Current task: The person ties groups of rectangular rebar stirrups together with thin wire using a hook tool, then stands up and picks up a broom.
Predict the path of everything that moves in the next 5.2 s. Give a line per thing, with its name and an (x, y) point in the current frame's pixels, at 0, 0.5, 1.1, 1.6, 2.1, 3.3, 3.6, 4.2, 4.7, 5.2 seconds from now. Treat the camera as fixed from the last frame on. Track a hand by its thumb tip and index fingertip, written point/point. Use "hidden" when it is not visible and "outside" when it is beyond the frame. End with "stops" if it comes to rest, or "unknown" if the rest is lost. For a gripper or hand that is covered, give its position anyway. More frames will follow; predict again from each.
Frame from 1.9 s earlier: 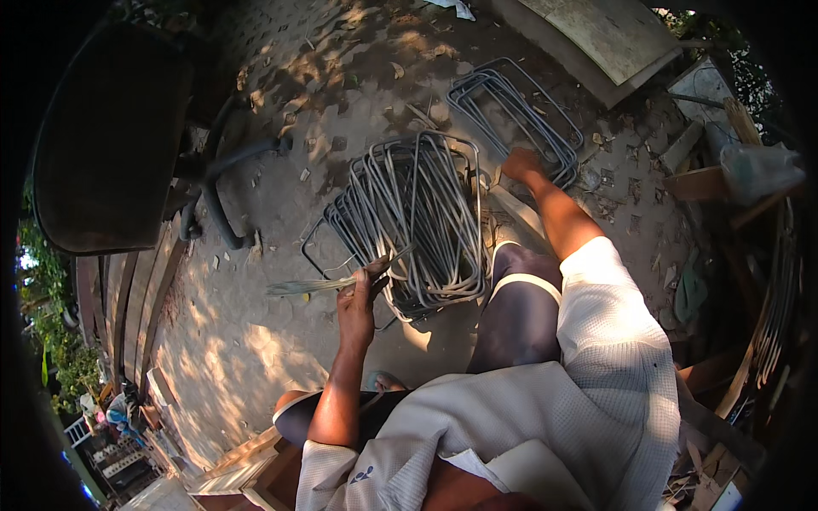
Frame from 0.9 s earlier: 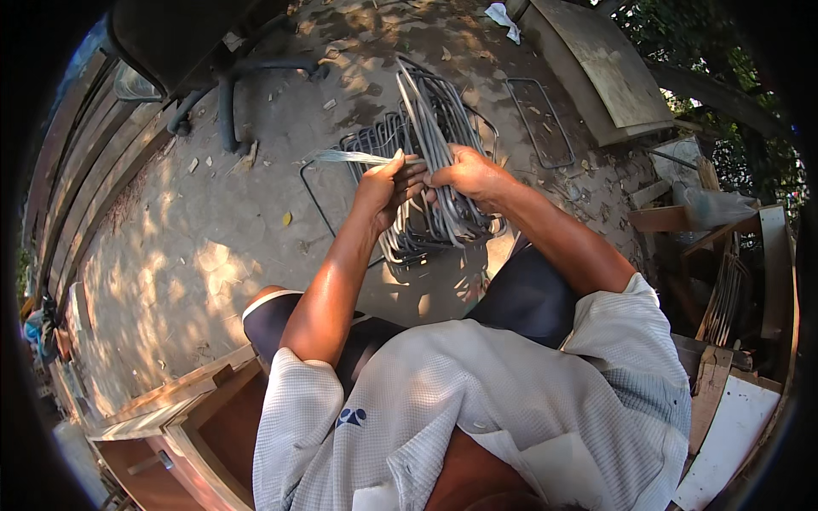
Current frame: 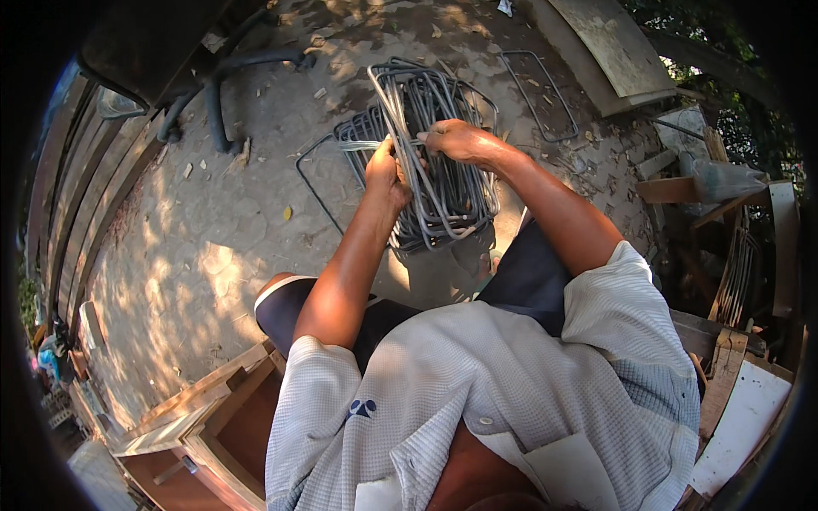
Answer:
bundle of thin tie wires: (381, 144) (416, 109) (365, 137) (364, 159) (366, 145) (420, 76) (408, 90) (415, 83) (447, 92) (404, 185)
bunch of rectangular rebar stirrups: (422, 153) (442, 147) (458, 156) stops
rectangular rebar stirrup: (538, 96) (538, 96) (538, 96) (532, 98) (536, 67) (388, 155) (410, 157) hidden hidden hidden
rectangular rebar stirrup: (336, 192) (336, 192) (336, 192) (336, 192) (336, 192) (336, 192) (343, 199) (334, 198) (429, 116) (332, 152)
left hand: (383, 135)/(405, 139) (421, 129)/(421, 120) (424, 147)/(428, 145) (401, 155)/(406, 156) (396, 145)/(403, 151) (371, 149)/(381, 147) (338, 198)/(332, 200) (330, 211)/(332, 216) (424, 104)/(428, 109) (331, 125)/(328, 136)
right hand: (421, 134)/(437, 152) (437, 91)/(446, 115) (504, 72)/(504, 75) (526, 137)/(527, 133) (538, 72)/(536, 79) (434, 87)/(432, 105) (422, 99)/(426, 117) (425, 91)/(427, 108) (457, 100)/(457, 114) (418, 203)/(432, 185)

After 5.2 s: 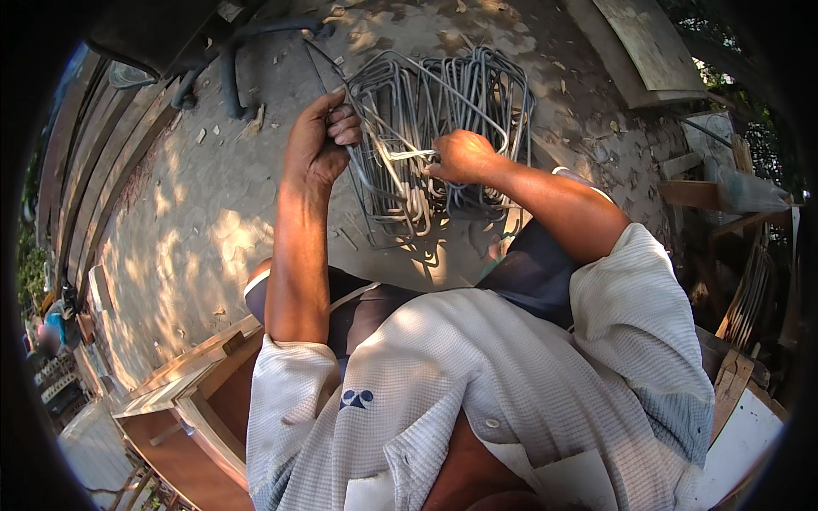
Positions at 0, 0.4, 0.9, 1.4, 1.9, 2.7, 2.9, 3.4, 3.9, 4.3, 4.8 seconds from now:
bundle of thin tie wires: (417, 156) (427, 130) (471, 107) (453, 76) (464, 96) (453, 143) (444, 151) (419, 132) (404, 125) (402, 122) (414, 108)
rectangular rebar stirrup: (337, 118) (368, 108) (335, 138) (385, 114) (376, 119) (382, 119) (391, 130) stops
left hand: (340, 91)/(336, 102) (374, 105)/(388, 109) (339, 113)/(346, 111) (387, 110)/(400, 106) (398, 116)/(396, 107) (410, 120)/(416, 118) (428, 142)/(433, 139) (410, 139)/(427, 140) (422, 147)/(436, 142) (423, 148)/(435, 146) (425, 147)/(436, 152)
right hand: (430, 175)/(446, 158) (438, 148)/(451, 145) (469, 121)/(476, 143) (464, 83)/(470, 114) (469, 105)/(466, 122) (460, 164)/(468, 166) (452, 164)/(462, 164) (441, 139)/(441, 141) (415, 120)/(422, 141) (412, 143)/(418, 143) (422, 129)/(428, 93)

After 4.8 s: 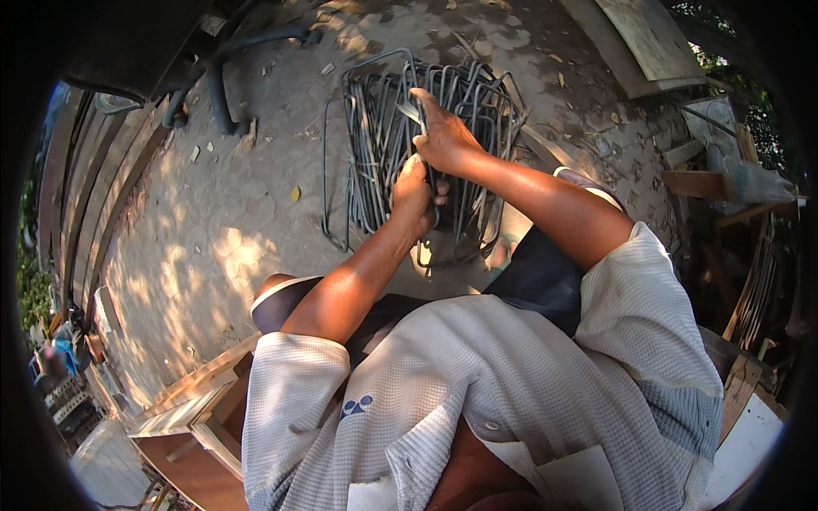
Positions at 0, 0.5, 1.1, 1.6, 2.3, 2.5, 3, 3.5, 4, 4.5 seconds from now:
bundle of thin tie wires: (412, 115) (405, 121) (396, 129) (442, 196) (399, 168) (360, 148) (397, 136) (432, 192) (407, 174) (351, 121)
bunch of rectangular rebar stirrups: (470, 153) (470, 153) (470, 153) (433, 169) (449, 169) (444, 182) (434, 175) (442, 169) (445, 176) (445, 176)
left hand: (425, 155)/(437, 159) (428, 160)/(440, 161) (423, 170)/(437, 179) (453, 195)/(452, 189) (448, 175)/(431, 170) (409, 158)/(401, 157) (396, 153)/(404, 154) (402, 159)/(400, 155) (391, 159)/(390, 151) (374, 158)/(378, 154)
right hand: (421, 137)/(425, 99) (425, 141)/(425, 131) (404, 127)/(407, 126) (449, 175)/(462, 185) (405, 150)/(427, 161) (367, 131)/(380, 138) (395, 116)/(412, 138) (434, 217)/(443, 211) (422, 220)/(425, 214) (412, 161)/(412, 151)

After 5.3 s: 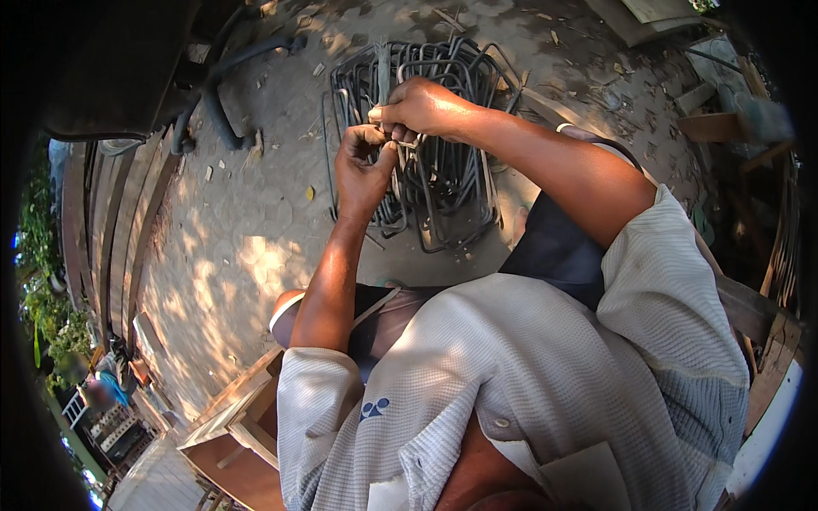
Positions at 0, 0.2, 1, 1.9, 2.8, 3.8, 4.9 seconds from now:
bundle of thin tie wires: (383, 92) (382, 95) (410, 127) (398, 138) (396, 141) (402, 148) (390, 152)
left hand: (394, 146)/(383, 137) (392, 142)/(387, 138) (397, 155)/(395, 148) (402, 155)/(387, 139) (406, 157)/(404, 157) (397, 156)/(402, 154) (376, 137)/(396, 137)
right hand: (370, 115)/(391, 132) (371, 120)/(393, 134) (420, 148)/(428, 152) (408, 135)/(403, 126) (410, 151)/(421, 154) (413, 152)/(412, 150) (391, 150)/(393, 148)

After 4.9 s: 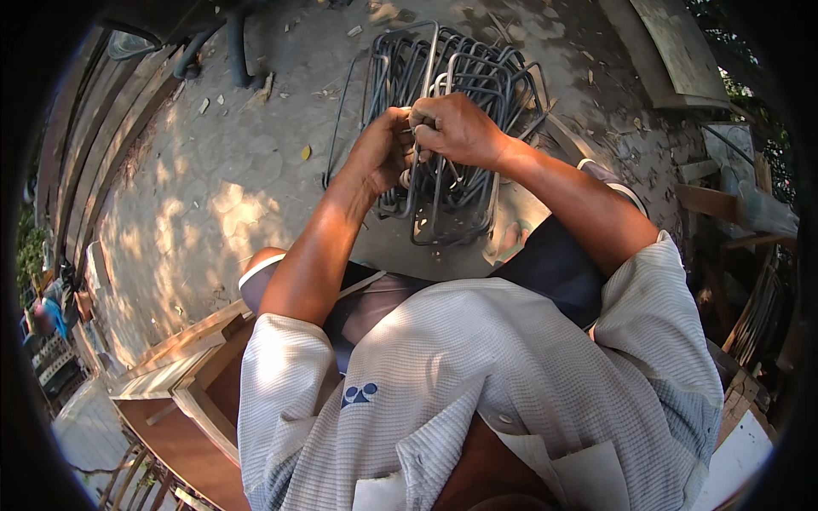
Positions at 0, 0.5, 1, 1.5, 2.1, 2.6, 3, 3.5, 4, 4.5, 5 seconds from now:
bundle of thin tie wires: (417, 133) (427, 126) (427, 129) (442, 136) (436, 139) (431, 142) (431, 142) (431, 142) (431, 142) (431, 142) hidden
left hand: (405, 114)/(425, 120) (423, 124)/(434, 120) (426, 126)/(423, 112) (436, 137)/(435, 125) (445, 121)/(425, 96) (178, 327)/(152, 313) (202, 383)/(182, 367) (205, 385)/(189, 369) (212, 383)/(197, 369) (217, 377)/(206, 366) (224, 372)/(208, 357)
right hand: (422, 131)/(422, 129) (452, 119)/(445, 115) (455, 119)/(453, 116) (447, 130)/(453, 132) (452, 122)/(453, 117) (445, 92)/(430, 86) (432, 120)/(425, 108) (463, 149)/(472, 136) (460, 223)/(470, 212) (539, 341)/(544, 325) (598, 355)/(620, 344)

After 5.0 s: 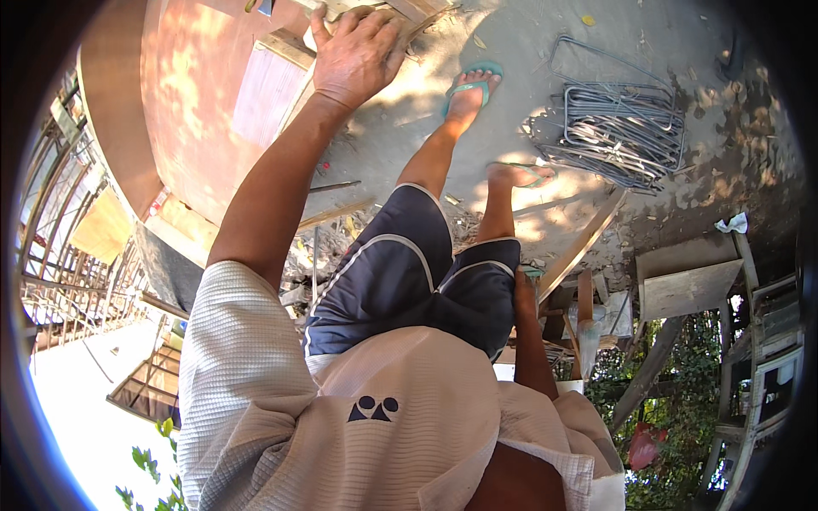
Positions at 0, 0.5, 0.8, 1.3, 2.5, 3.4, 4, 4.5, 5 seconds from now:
stick broom with black handle: (289, 236) (289, 236) (289, 236) (289, 236) (187, 420) outside (561, 183) (739, 303) (614, 272)
left hand: (398, 47)/(401, 22) (386, 189)/(378, 161) (328, 273)/(320, 267) (270, 257)/(258, 262) (199, 449)/(203, 451) (431, 385)/(430, 362) (415, 325)/(415, 310) (438, 316)/(441, 303) (445, 319)/(453, 308)
right hand: (519, 268)/(519, 273) (555, 274)/(558, 270) (571, 272)/(574, 266) (566, 318)/(572, 313) (523, 287)/(533, 271) outside (545, 332)/(570, 305) (652, 395)/(683, 375) (598, 342)/(606, 326)

